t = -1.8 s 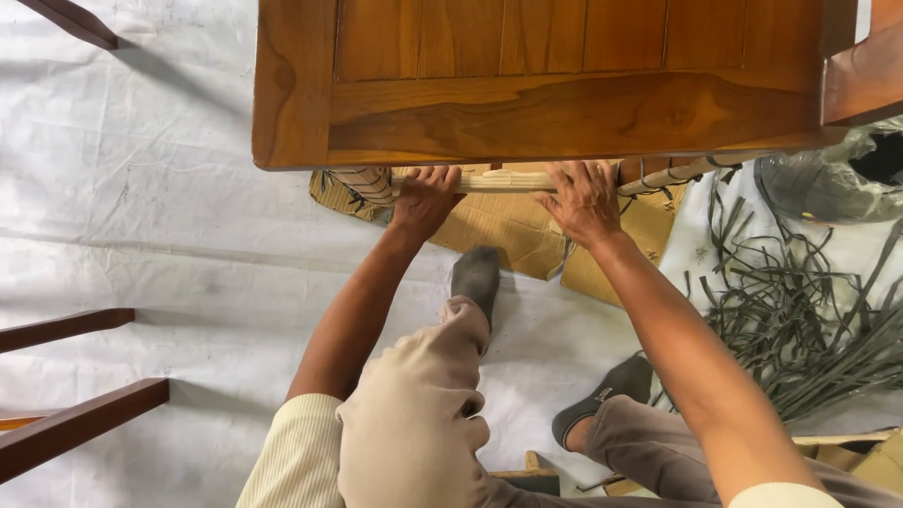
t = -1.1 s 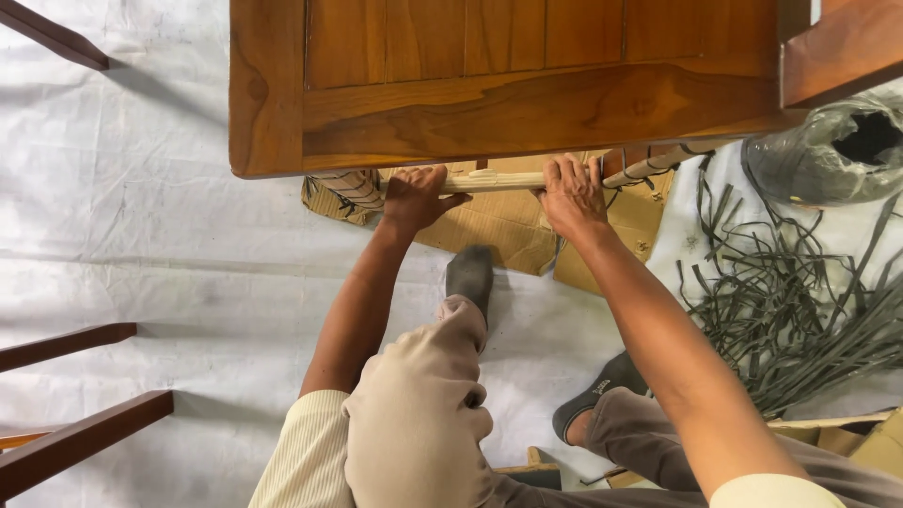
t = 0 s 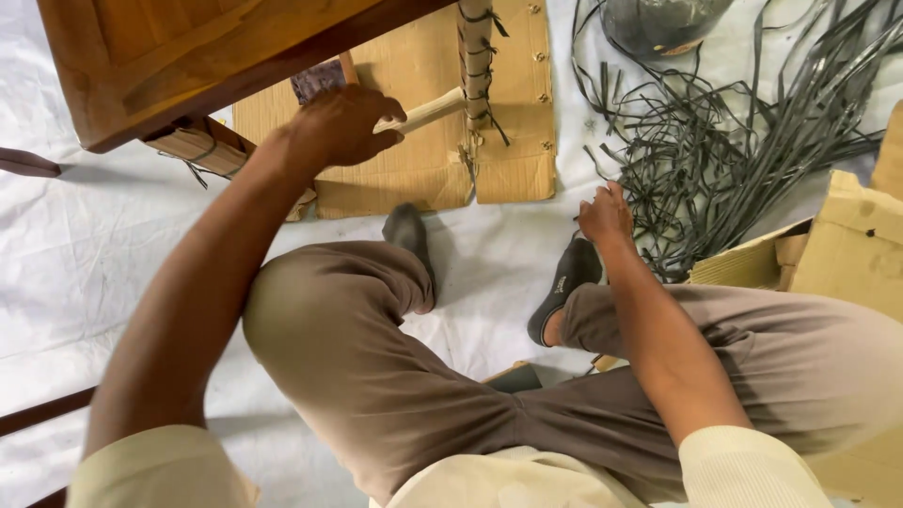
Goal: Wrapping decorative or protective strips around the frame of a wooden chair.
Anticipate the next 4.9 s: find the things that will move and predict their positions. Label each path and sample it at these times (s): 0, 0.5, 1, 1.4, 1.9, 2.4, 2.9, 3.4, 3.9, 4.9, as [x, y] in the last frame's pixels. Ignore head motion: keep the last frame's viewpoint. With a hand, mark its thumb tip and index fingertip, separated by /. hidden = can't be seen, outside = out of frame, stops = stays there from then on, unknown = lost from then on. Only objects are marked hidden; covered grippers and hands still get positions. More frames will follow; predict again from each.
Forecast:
dark grey plastic strip: [604, 175] [598, 187] [526, 188] [471, 178] [484, 180] [491, 173] [482, 158] [473, 153] [475, 148] [464, 129]
left hand: [397, 139]/[399, 121] [473, 203]/[474, 184] [494, 184]/[484, 172] [469, 152]/[473, 161] [450, 131]/[448, 129] [468, 130]/[460, 111] [472, 133]/[466, 124] [469, 110]/[456, 104] [469, 115]/[459, 113] [463, 119]/[466, 118]
right hand: [583, 204]/[599, 191] [589, 203]/[597, 190] [518, 176]/[504, 179] [484, 165]/[476, 168] [491, 182]/[498, 189] [494, 163]/[494, 168] [486, 143]/[482, 138] [477, 149]/[473, 144] [479, 134]/[476, 148] [464, 92]/[464, 102]

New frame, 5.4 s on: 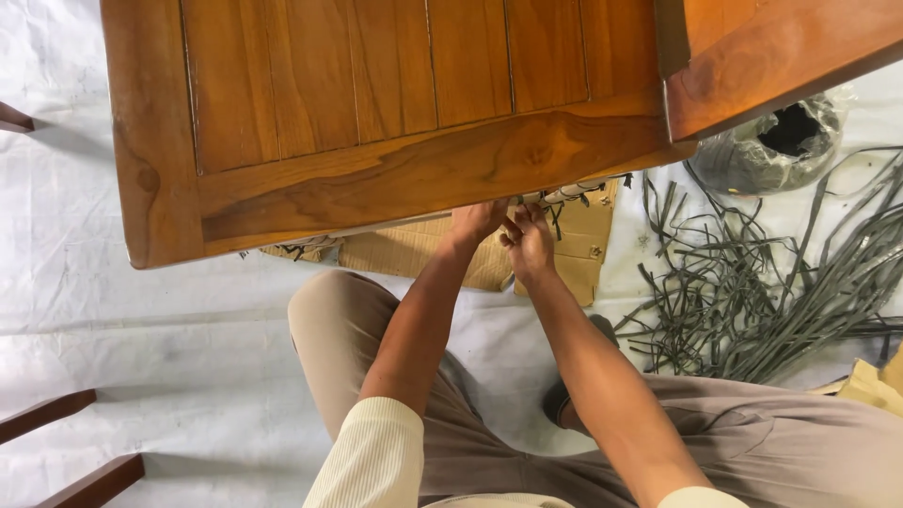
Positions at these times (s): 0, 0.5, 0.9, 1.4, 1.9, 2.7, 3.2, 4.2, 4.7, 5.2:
left hand: [512, 187]/[508, 183] [506, 189]/[503, 186] [513, 187]/[499, 176] [521, 205]/[518, 196] [522, 212]/[521, 204] [519, 208]/[520, 200] [519, 208]/[521, 201] [522, 205]/[515, 199] [520, 211]/[521, 202] [512, 196]/[513, 189]
right hand: [519, 213]/[522, 199] [507, 213]/[510, 208] [514, 214]/[511, 219] [524, 228]/[529, 227] [524, 231]/[528, 227] [530, 206]/[534, 208] [525, 212]/[520, 212] [531, 207]/[524, 209] [533, 208]/[525, 210] [525, 216]/[521, 215]

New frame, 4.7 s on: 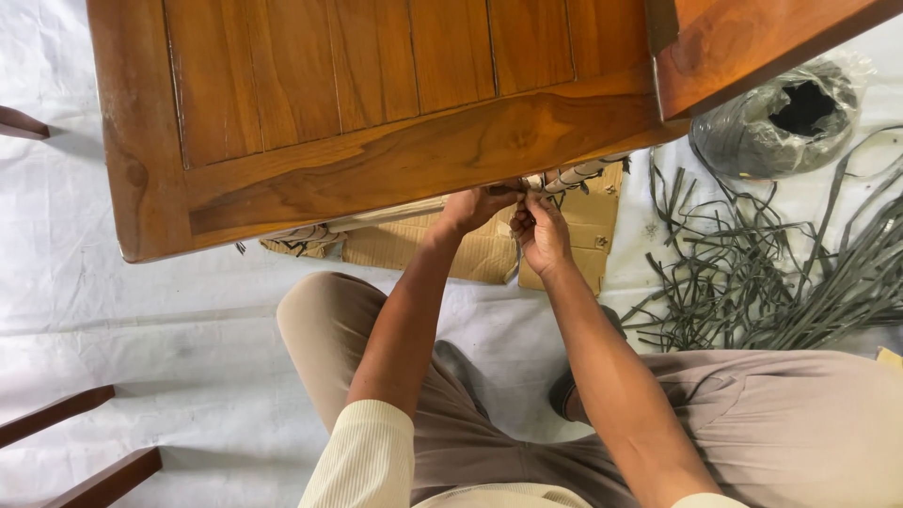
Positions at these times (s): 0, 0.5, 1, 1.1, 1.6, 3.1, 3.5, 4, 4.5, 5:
left hand: [519, 197]/[520, 187] [511, 182]/[512, 175] [507, 175]/[504, 169] [509, 175]/[507, 168] [500, 175]/[499, 171] [508, 193]/[505, 184] [508, 193]/[503, 185] [510, 193]/[505, 184] [507, 192]/[502, 184] [507, 198]/[506, 190]
right hand: [533, 194]/[525, 197] [525, 202]/[521, 201] [523, 211]/[520, 220] [522, 212]/[517, 218] [525, 214]/[522, 218] [519, 194]/[524, 196] [519, 193]/[524, 190] [515, 199]/[519, 195] stops

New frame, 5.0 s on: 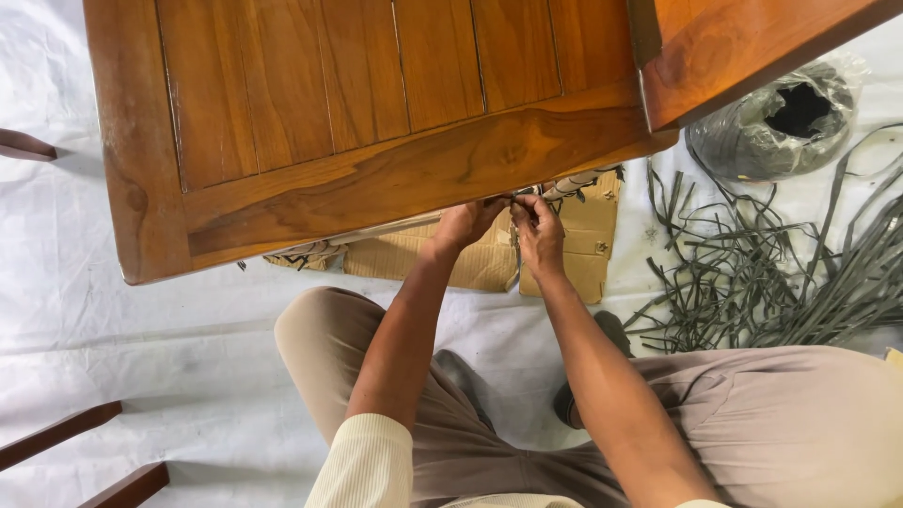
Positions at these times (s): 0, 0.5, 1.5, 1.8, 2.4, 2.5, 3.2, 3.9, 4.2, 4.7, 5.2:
dark grey plastic strip: [511, 198] [516, 199] [526, 184] [523, 177] stops
dark grey plastic strip: hidden hidden hidden hidden hidden hidden [663, 295] [596, 262] [586, 262] [562, 263] [519, 249]
left hand: [507, 201]/[506, 193] [506, 195]/[500, 189] [546, 214]/[556, 205] [591, 258]/[601, 257] [601, 291]/[607, 293] [598, 292]/[604, 293] [596, 289]/[603, 288] [597, 250]/[589, 249] [587, 258]/[583, 251] [558, 233]/[556, 240] [517, 221]/[520, 227]
right hand: [514, 205]/[514, 201] [516, 213]/[522, 213] [559, 248]/[562, 249] [606, 263]/[608, 264] [658, 307]/[672, 303] [657, 310]/[670, 306] [664, 299]/[667, 287] [603, 270]/[608, 265] [597, 249]/[593, 249] [579, 246]/[573, 249] [535, 224]/[526, 225]

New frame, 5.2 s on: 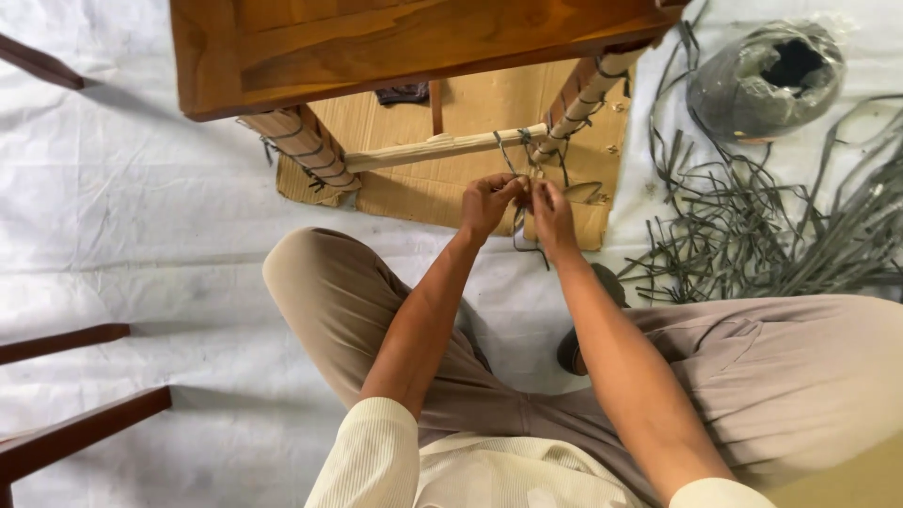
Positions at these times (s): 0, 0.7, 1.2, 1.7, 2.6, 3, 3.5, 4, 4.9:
dark grey plastic strip: [521, 205] [500, 242] [460, 197] [464, 193] [466, 139] [459, 141] [461, 146] [463, 156] [462, 158]
left hand: [521, 175]/[523, 183] [442, 114]/[436, 118] [456, 135]/[454, 130] [464, 125]/[447, 126] [458, 135]/[454, 127] [455, 131]/[453, 123] [455, 128]/[446, 121] [460, 133]/[457, 129] [460, 122]/[461, 124]
right hand: [537, 179]/[528, 182] [497, 195]/[497, 200] [477, 161]/[473, 153] [471, 161]/[466, 155] [475, 124]/[472, 123] [496, 102]/[487, 121] [469, 159]/[477, 139] [460, 163]/[457, 169] [463, 163]/[464, 166]

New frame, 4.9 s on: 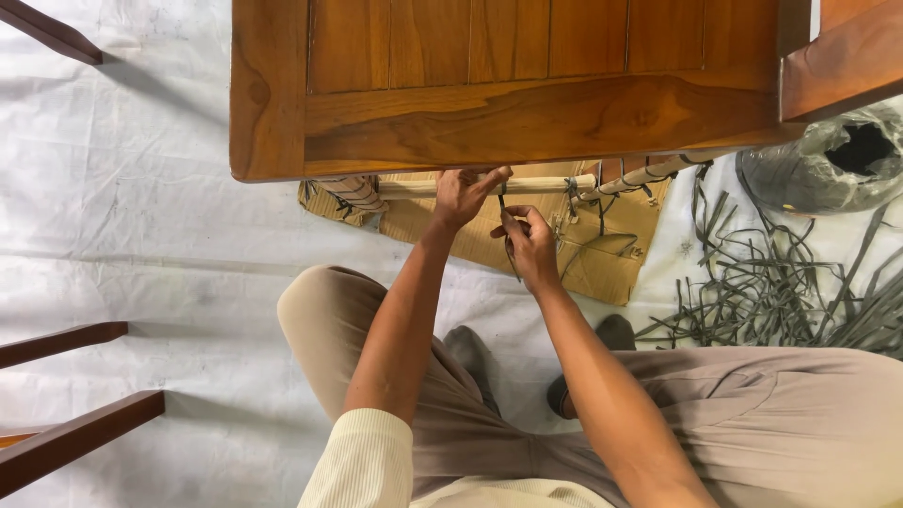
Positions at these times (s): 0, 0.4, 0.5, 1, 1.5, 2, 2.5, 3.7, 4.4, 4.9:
dark grey plastic strip: [502, 205] [511, 192] [510, 190] [511, 204] [512, 184] [511, 184] [507, 183] stops
left hand: [507, 168]/[506, 169] [507, 177]/[510, 173] [504, 176]/[509, 171] [507, 186]/[503, 182] [512, 186]/[511, 183] [506, 187]/[508, 181] [502, 180]/[502, 171] [483, 167]/[476, 160] [503, 171]/[502, 176] [500, 183]/[499, 171]
right hand: [505, 211]/[503, 212] [503, 187]/[504, 184] [506, 182]/[504, 186] [514, 189]/[512, 193] [507, 202]/[510, 198] [513, 177]/[521, 177] [510, 187]/[512, 191] [517, 201]/[510, 203] [510, 189]/[500, 184] [509, 181]/[511, 187]

